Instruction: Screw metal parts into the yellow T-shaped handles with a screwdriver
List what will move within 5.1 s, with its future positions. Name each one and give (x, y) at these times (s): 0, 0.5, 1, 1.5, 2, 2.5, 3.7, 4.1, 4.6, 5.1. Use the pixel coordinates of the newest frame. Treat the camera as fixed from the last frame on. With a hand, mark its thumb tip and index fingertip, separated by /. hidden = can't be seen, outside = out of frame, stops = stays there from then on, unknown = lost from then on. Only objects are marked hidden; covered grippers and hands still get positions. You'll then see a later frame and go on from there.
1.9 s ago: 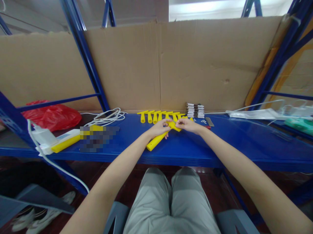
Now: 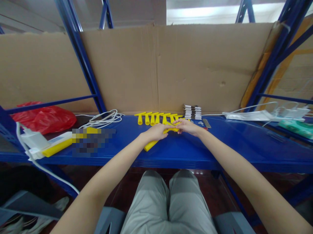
yellow T-shaped handle: (159, 135) (161, 132) (156, 129) (159, 133) (161, 135) stops
left hand: (166, 134)/(175, 128) (169, 129)/(172, 118) (164, 124)/(162, 116) (167, 128)/(166, 120) (170, 131)/(169, 122) (171, 132)/(171, 123) (172, 131)/(173, 123) stops
right hand: (175, 128)/(173, 124) (182, 117)/(180, 116) (203, 124)/(201, 124) (204, 125)/(202, 125) (201, 125)/(202, 126) (200, 125)/(202, 127) (173, 122)/(175, 124) stops

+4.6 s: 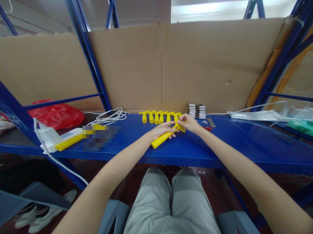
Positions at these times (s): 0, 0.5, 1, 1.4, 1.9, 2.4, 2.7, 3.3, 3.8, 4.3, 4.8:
yellow T-shaped handle: (167, 135) (167, 134) (167, 133) (167, 133) (167, 133) (162, 127) (162, 127) (163, 129) stops
red-handled screwdriver: (208, 128) (208, 128) (208, 128) (208, 128) (196, 129) (195, 125) (198, 121) (198, 116) stops
left hand: (176, 130)/(178, 121) (176, 130)/(178, 121) (176, 129)/(177, 119) (175, 129)/(175, 118) (175, 128)/(174, 118) (168, 120)/(165, 111) (167, 119)/(162, 112) (170, 122)/(165, 114) stops
right hand: (176, 121)/(181, 120) (177, 120)/(180, 122) (178, 119)/(179, 120) (192, 124)/(195, 126) (191, 130)/(197, 130) (193, 129)/(197, 128) (198, 124)/(201, 122) (197, 120)/(201, 118) stops

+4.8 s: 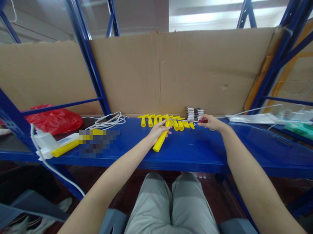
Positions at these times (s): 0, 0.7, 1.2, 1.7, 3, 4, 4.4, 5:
red-handled screwdriver: (197, 121) (195, 123) (193, 126) (192, 125) (191, 124) stops
left hand: (170, 127)/(166, 119) (169, 129)/(166, 119) (167, 127)/(164, 118) (165, 128)/(162, 118) stops
right hand: (196, 124)/(200, 122) (196, 126)/(201, 126) (193, 131)/(199, 127) (193, 129)/(198, 130) (192, 127)/(195, 127) (193, 129)/(196, 126) (191, 128)/(194, 129) (191, 129)/(194, 130)

